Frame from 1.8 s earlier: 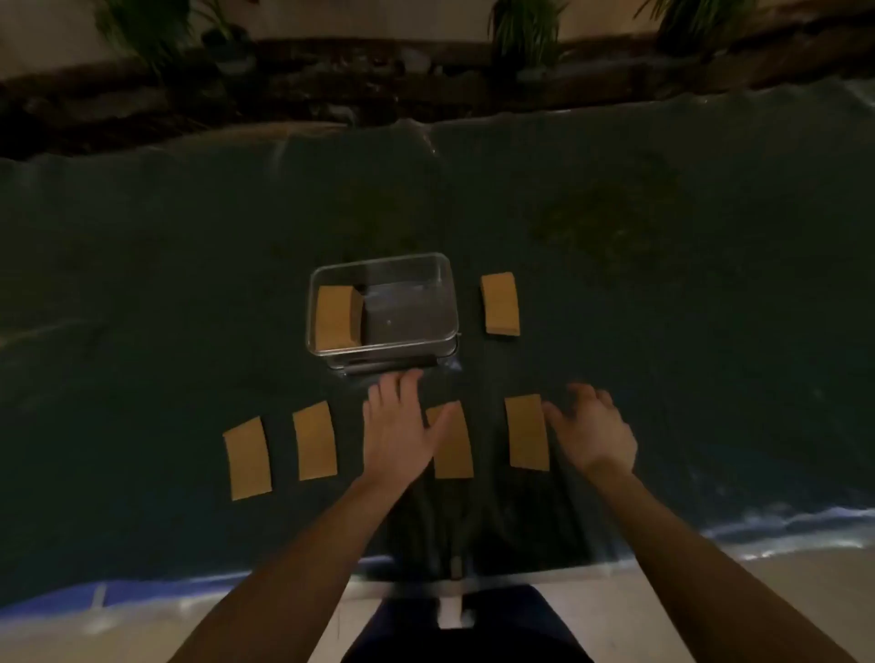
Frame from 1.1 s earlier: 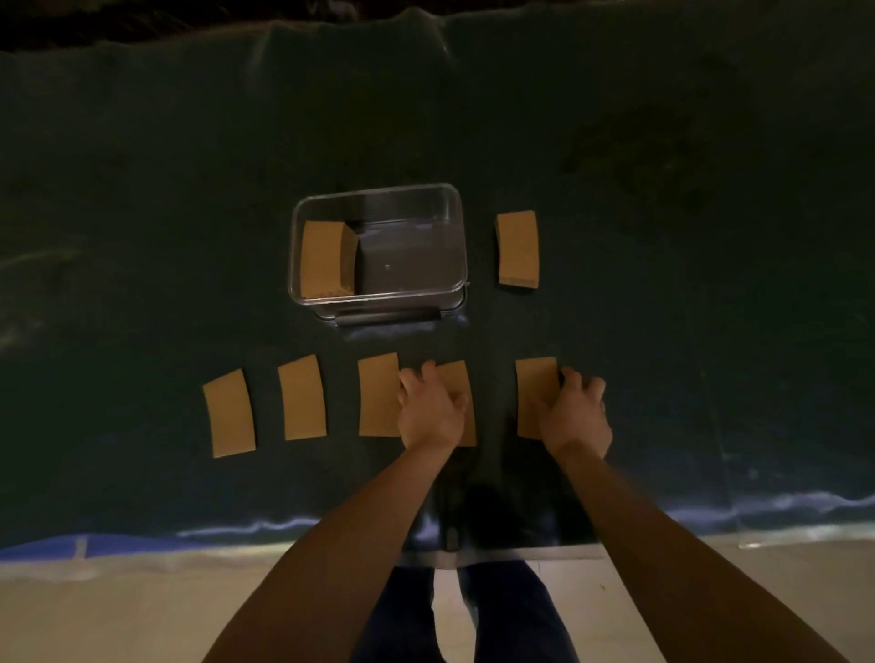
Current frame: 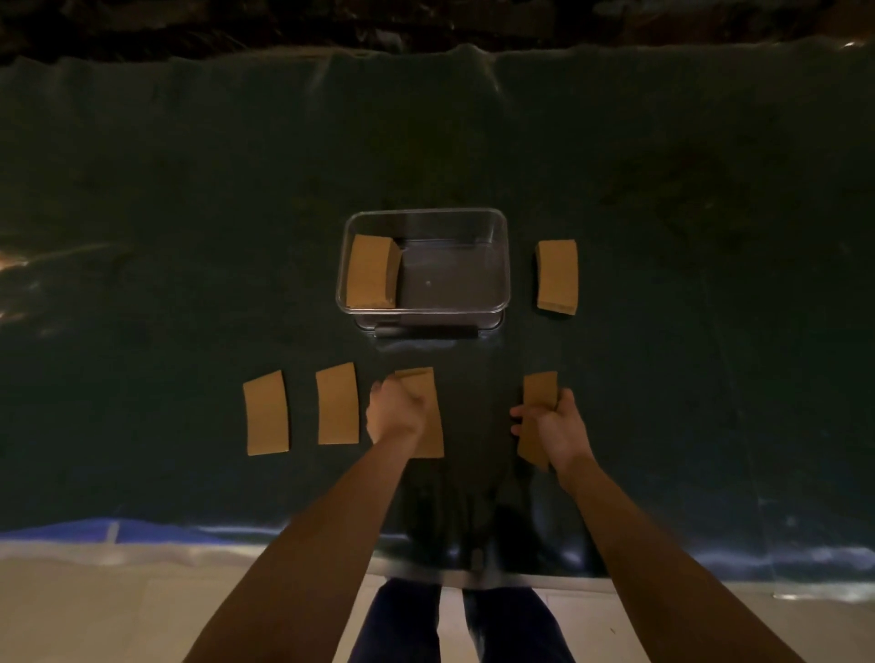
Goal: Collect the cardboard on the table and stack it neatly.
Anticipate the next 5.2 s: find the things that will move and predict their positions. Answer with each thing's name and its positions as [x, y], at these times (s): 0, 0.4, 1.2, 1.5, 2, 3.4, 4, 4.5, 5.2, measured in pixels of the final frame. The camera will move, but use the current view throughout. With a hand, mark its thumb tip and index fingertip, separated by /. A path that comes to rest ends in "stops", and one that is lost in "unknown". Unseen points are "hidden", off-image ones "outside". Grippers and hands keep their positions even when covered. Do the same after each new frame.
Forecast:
brown cardboard piece: [539, 418] [529, 413] [484, 412] [467, 407] hidden hidden hidden hidden hidden
brown cardboard piece: [424, 413] [409, 400] [360, 399] [427, 411] [420, 415] [509, 339] [430, 351] [406, 341] [370, 358]
brown cardboard piece: [267, 413] [267, 413] [267, 413] [267, 413] [267, 413] [267, 413] [267, 413] [269, 413] [353, 377]
left hand: [420, 397]/[405, 387] [403, 384]/[382, 347] [358, 385]/[347, 364] [434, 399]/[428, 380] [428, 426]/[399, 324] [514, 402]/[550, 275] [443, 403]/[470, 284] [283, 412]/[268, 359] [332, 338]/[335, 329]
right hand: [526, 414]/[533, 398] [519, 407]/[525, 393] [468, 394]/[471, 387] [430, 375]/[422, 384] [409, 380]/[399, 390] [528, 258]/[473, 299] [438, 272]/[414, 293] [427, 275]/[403, 305] [366, 302]/[350, 331]

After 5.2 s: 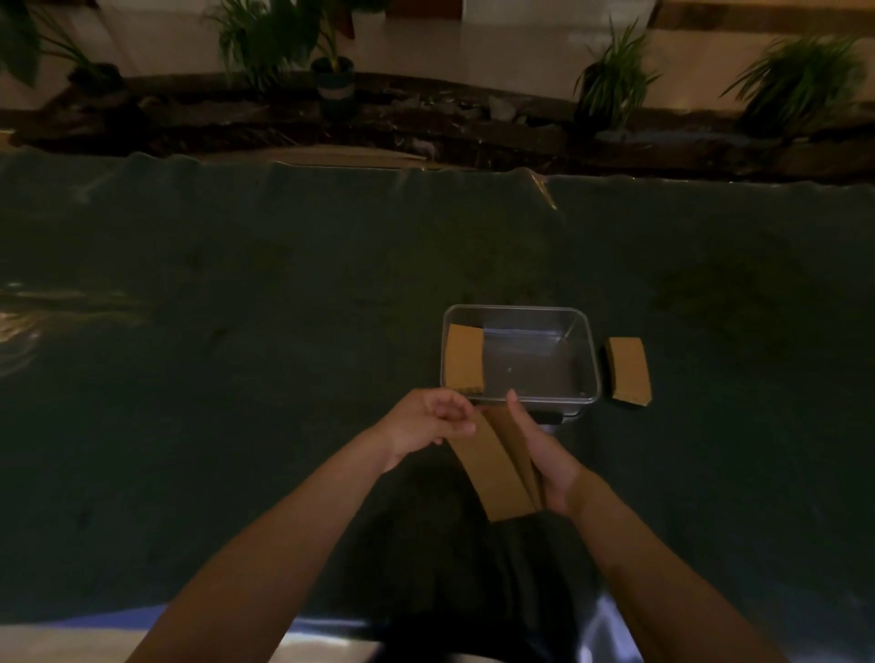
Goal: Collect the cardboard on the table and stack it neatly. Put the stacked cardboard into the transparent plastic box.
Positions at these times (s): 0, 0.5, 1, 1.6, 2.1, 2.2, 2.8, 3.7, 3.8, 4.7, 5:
brown cardboard piece: [489, 465] [512, 467] [556, 451] [708, 405] [703, 371] [685, 358] [647, 359] hidden hidden hidden hidden
stack of brown cardboard pieces: [629, 370] [629, 370] [629, 370] [629, 370] hidden hidden hidden [627, 369] [626, 369] [650, 366] [660, 363]
left hand: [473, 427]/[475, 418] [508, 416]/[505, 395] [551, 503]/[584, 387] [701, 453]/[744, 354] [720, 416]/[724, 319] [718, 374]/[675, 305] [635, 349]/[628, 352] [620, 359]/[602, 360] [620, 357]/[603, 361] [641, 358]/[632, 360] [654, 364]/[640, 355]
right hand: [506, 395]/[479, 419] [512, 392]/[479, 423] [573, 379]/[526, 397] [711, 362]/[676, 372] [700, 363]/[691, 359] [691, 361]/[683, 356] [665, 355]/[662, 351] [643, 363]/[644, 360] [635, 363]/[643, 364] [653, 369]/[649, 359] [667, 368]/[665, 348]

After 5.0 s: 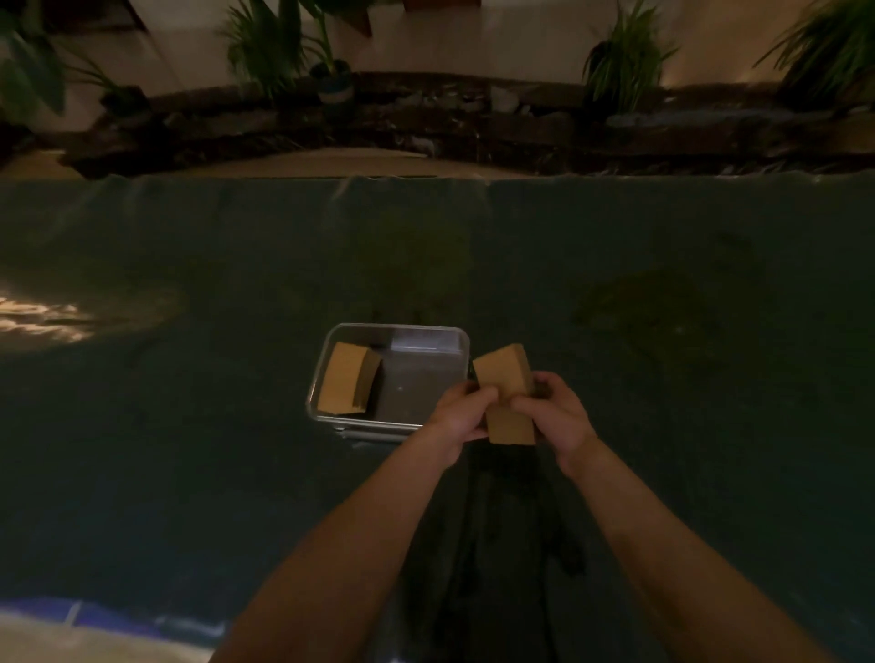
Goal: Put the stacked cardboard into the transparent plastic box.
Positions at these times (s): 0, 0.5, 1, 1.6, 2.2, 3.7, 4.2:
stack of brown cardboard pieces: [506, 394] [372, 444] [284, 493] [323, 497] [338, 502] [332, 502] [352, 505]
left hand: [497, 395]/[493, 383] [354, 484]/[366, 408] [269, 515]/[285, 472] [302, 516]/[315, 471] [324, 521]/[333, 474] [303, 490]/[306, 462] [332, 520]/[342, 471]
right hand: [502, 401]/[518, 377] [368, 480]/[379, 431] [280, 526]/[288, 475] [326, 523]/[342, 478] [337, 521]/[361, 484] [336, 521]/[359, 487] [343, 522]/[365, 484]

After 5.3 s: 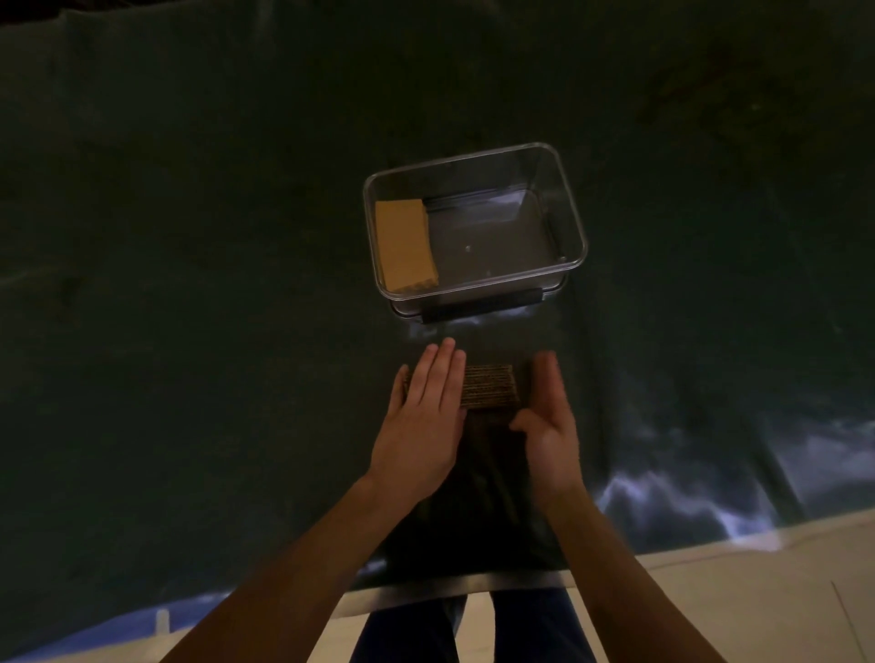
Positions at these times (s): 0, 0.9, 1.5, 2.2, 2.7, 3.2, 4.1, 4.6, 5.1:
stack of brown cardboard pieces: [479, 385] [466, 386] [456, 383] [453, 394] [454, 405] [452, 404] [447, 403] [458, 401] [466, 400]
left hand: [460, 408]/[451, 350] [440, 410]/[437, 363] [423, 411]/[416, 370] [421, 424]/[409, 384] [421, 430]/[409, 391] [420, 424]/[408, 387] [417, 440]/[382, 388] [447, 436]/[438, 363] [443, 430]/[443, 380]
right hand: [510, 427]/[535, 360] [481, 405]/[482, 366] [478, 399]/[485, 353] [483, 410]/[487, 363] [483, 422]/[488, 379] [469, 437]/[466, 356] [459, 424]/[452, 379] [460, 423]/[454, 375] [524, 430]/[567, 362]

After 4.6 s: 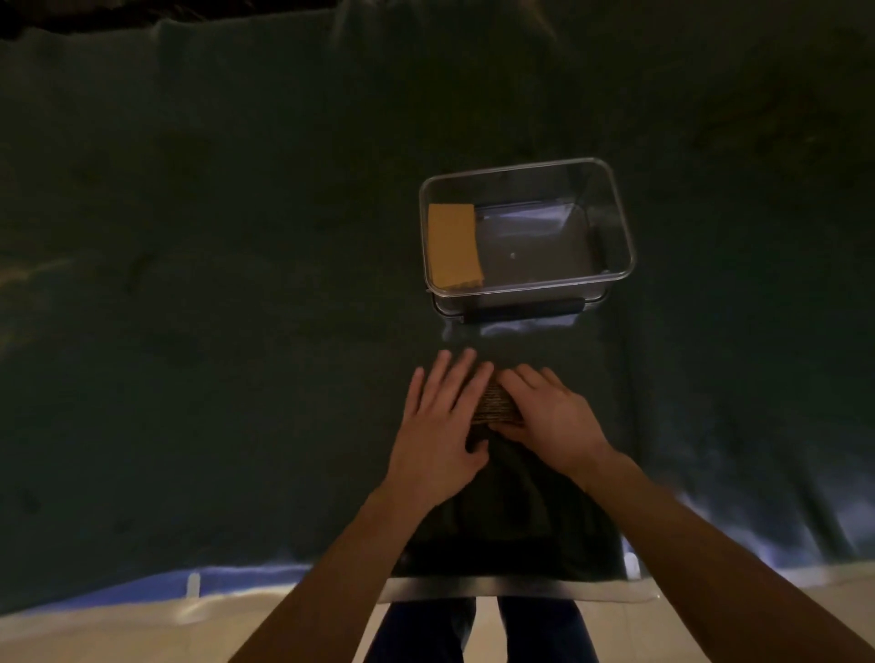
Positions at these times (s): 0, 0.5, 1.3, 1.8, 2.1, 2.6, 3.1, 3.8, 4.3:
stack of brown cardboard pieces: [494, 402] [501, 403] [500, 401] [494, 404] [487, 403] [587, 278] [635, 162] [564, 224] [578, 233]
left hand: [481, 435]/[478, 363] [476, 430]/[480, 380] [474, 425]/[478, 374] [471, 420]/[483, 374] [473, 418]/[483, 370] [593, 266]/[585, 182] [642, 141]/[599, 142] [571, 199]/[546, 212] [577, 219]/[558, 217]
right hand: [494, 424]/[491, 377] [559, 437]/[607, 373] [503, 442]/[523, 361] [496, 429]/[500, 387] [484, 423]/[488, 376] [573, 306]/[574, 267] [629, 150]/[620, 142] [611, 182]/[602, 187] [614, 191]/[609, 194]

